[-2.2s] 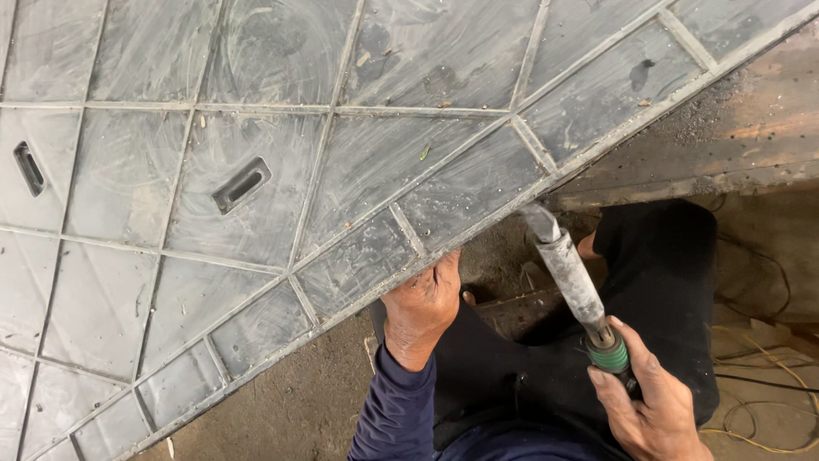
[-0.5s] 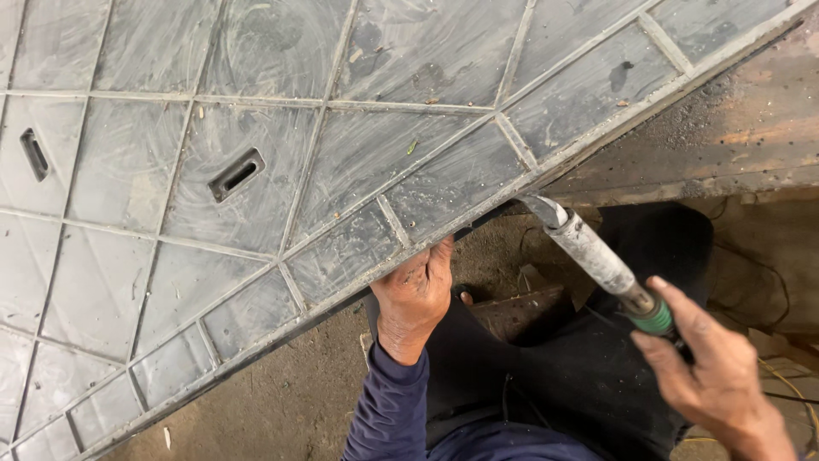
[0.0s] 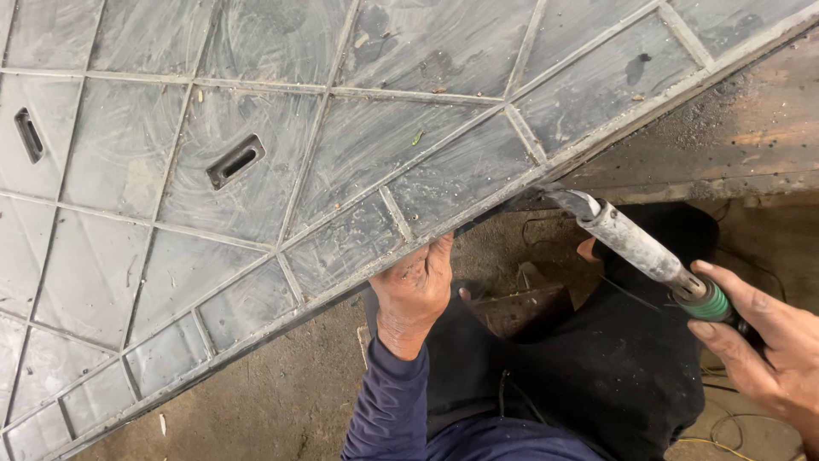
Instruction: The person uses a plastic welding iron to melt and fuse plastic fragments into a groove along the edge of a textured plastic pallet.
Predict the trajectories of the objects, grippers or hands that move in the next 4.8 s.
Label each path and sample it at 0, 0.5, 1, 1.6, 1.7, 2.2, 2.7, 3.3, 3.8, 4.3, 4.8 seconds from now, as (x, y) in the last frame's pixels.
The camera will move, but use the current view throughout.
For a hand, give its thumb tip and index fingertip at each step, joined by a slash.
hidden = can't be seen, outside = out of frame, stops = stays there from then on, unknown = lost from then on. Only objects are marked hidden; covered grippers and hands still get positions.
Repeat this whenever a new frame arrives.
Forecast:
plastic welding iron with green handle: (657, 262) (691, 232) (704, 207) (706, 203) (702, 205) (703, 209) (688, 210) (682, 240) (647, 263) (624, 279) (629, 273)
right hand: (697, 321)/(704, 268) (755, 287)/(766, 240) (774, 234)/(780, 201) (773, 225)/(779, 190) (771, 238)/(779, 196) (772, 247)/(782, 197) (769, 252)/(778, 197) (746, 301)/(759, 239) (695, 330)/(719, 271) (649, 355)/(674, 299) (663, 352)/(690, 289)

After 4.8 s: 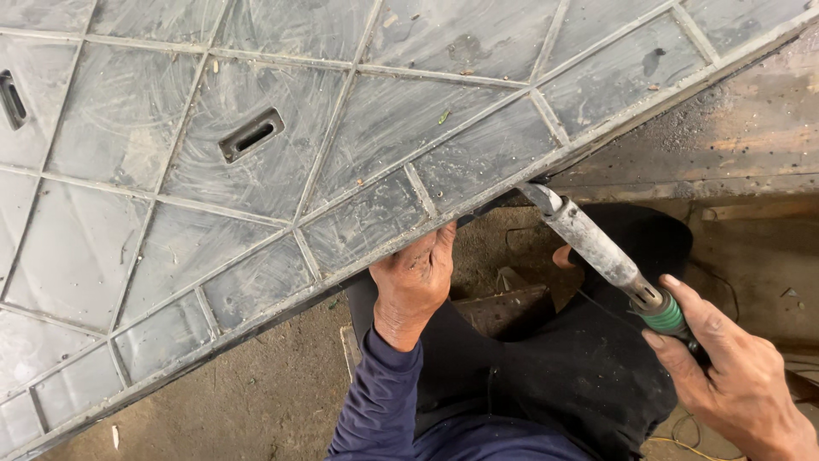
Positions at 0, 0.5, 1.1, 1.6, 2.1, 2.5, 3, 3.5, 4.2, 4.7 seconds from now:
plastic welding iron with green handle: (617, 266) (595, 264) (624, 253) (665, 205) (667, 196) (664, 196) (668, 211) (638, 246) (605, 254) (572, 283)
right hand: (651, 338)/(672, 279) (624, 325)/(646, 277) (663, 308)/(674, 258) (735, 235)/(737, 208) (743, 177)/(731, 203) (732, 199)/(732, 180) (741, 252)/(742, 192) (685, 290)/(701, 234) (653, 312)/(663, 253) (591, 348)/(611, 301)

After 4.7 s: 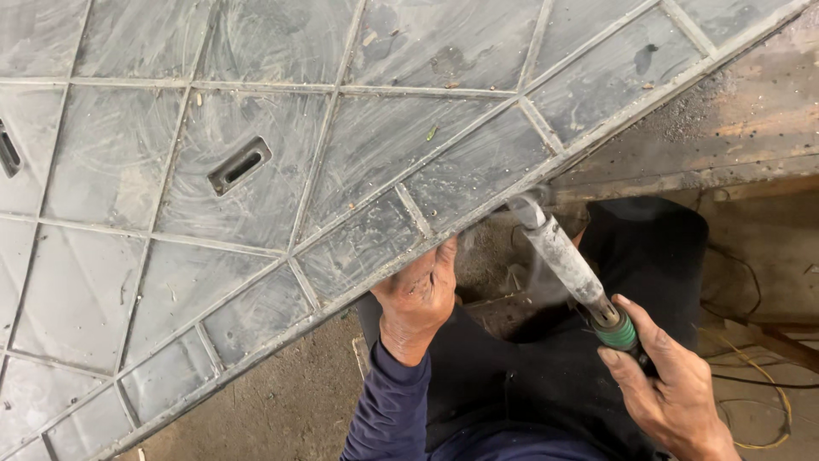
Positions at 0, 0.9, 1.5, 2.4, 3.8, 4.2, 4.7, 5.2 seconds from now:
plastic welding iron with green handle: (582, 284) (604, 283) (693, 239) (660, 227) (632, 190) (640, 192) (632, 220) (632, 232)
left hand: (453, 240)/(444, 222) (455, 247)/(446, 250) (452, 235)/(442, 219) (447, 223)/(432, 207) (444, 211)/(430, 200) (445, 213)/(435, 206) (444, 219)/(435, 214) (443, 222)/(428, 208)
right hand: (606, 351)/(624, 301) (625, 344)/(649, 296) (781, 301)/(778, 236) (753, 278)/(736, 216) (701, 187)/(696, 162) (705, 197)/(700, 167) (696, 256)/(699, 204) (687, 271)/(687, 217)

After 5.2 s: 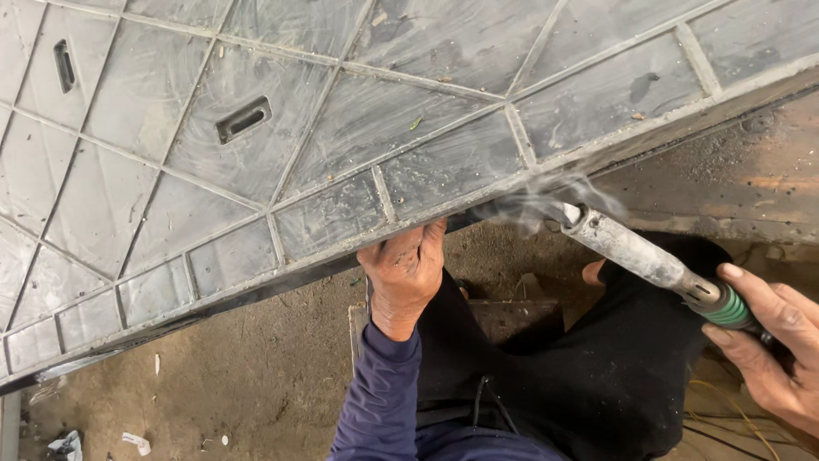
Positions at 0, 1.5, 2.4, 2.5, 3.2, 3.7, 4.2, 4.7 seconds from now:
plastic welding iron with green handle: (660, 269) (646, 277) (637, 335) (647, 339) (658, 336) (681, 274) (701, 209) (690, 207)
dark gray plastic fragment: hidden hidden (526, 200) (514, 212) (581, 218) (501, 263) hidden hidden
left hand: (445, 211)/(432, 194) (446, 223)/(438, 205) (525, 225)/(528, 212) (513, 226)/(505, 211) (564, 241)/(592, 238) (508, 272)/(510, 257) (415, 207)/(399, 200) (417, 203)/(399, 188)
right hand: (711, 325)/(727, 267) (689, 334)/(719, 281) (636, 400)/(654, 354) (643, 403)/(661, 359) (659, 402)/(666, 352) (741, 345)/(758, 283) (758, 224)/(770, 169) (752, 215)/(762, 163)

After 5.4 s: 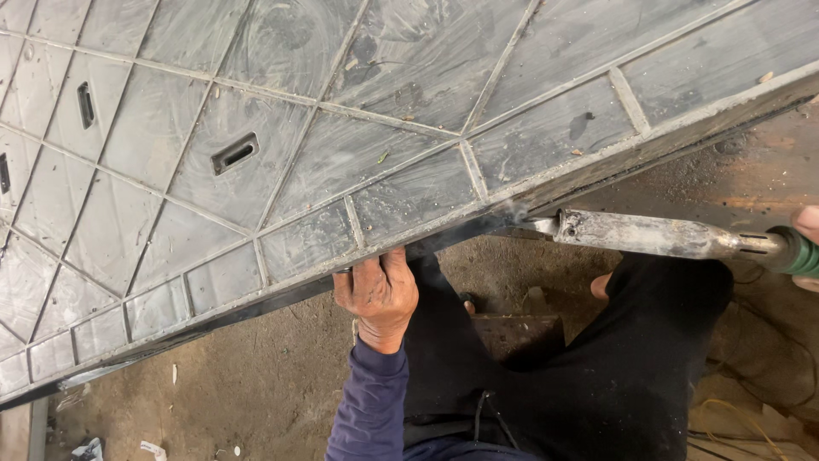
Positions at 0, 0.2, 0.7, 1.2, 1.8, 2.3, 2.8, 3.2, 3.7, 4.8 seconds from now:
plastic welding iron with green handle: (685, 239) (687, 241) (687, 258) (691, 267) (725, 277) (650, 334) (627, 310) (623, 314) (621, 315) (595, 330)
left hand: (396, 233)/(380, 223) (395, 232)/(383, 224) (393, 232)/(388, 222) (399, 238)/(380, 223) (403, 240)/(386, 226) (397, 242)/(380, 227) (402, 250)/(384, 234) (404, 252)/(379, 234) (405, 252)/(380, 234) (408, 258)/(394, 245)
right hand: (741, 248)/(745, 198) (741, 250)/(746, 200) (744, 271)/(747, 222) (751, 294)/(753, 245) (768, 330)/(771, 275) (673, 413)/(677, 354) (651, 379)/(673, 326) (646, 384)/(673, 332) (648, 385)/(672, 333) (599, 396)/(630, 354)

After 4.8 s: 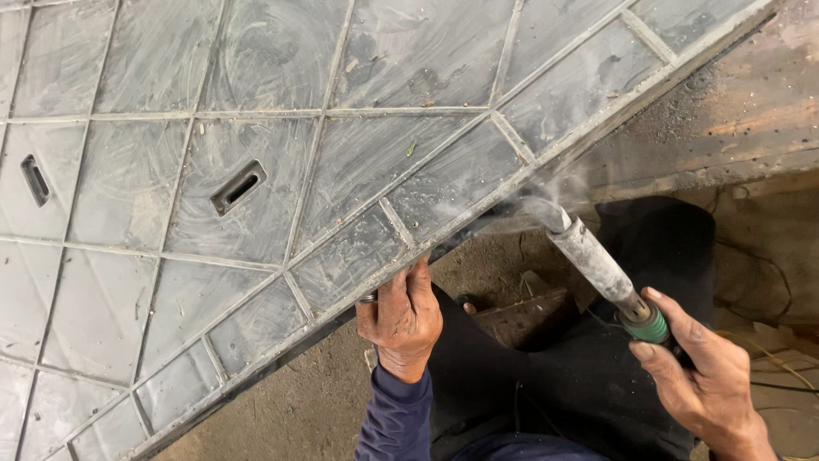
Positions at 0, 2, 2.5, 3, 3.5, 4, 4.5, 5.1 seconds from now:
plastic welding iron with green handle: (613, 283) hidden hidden hidden (651, 245) (658, 247) (623, 269) (645, 264)

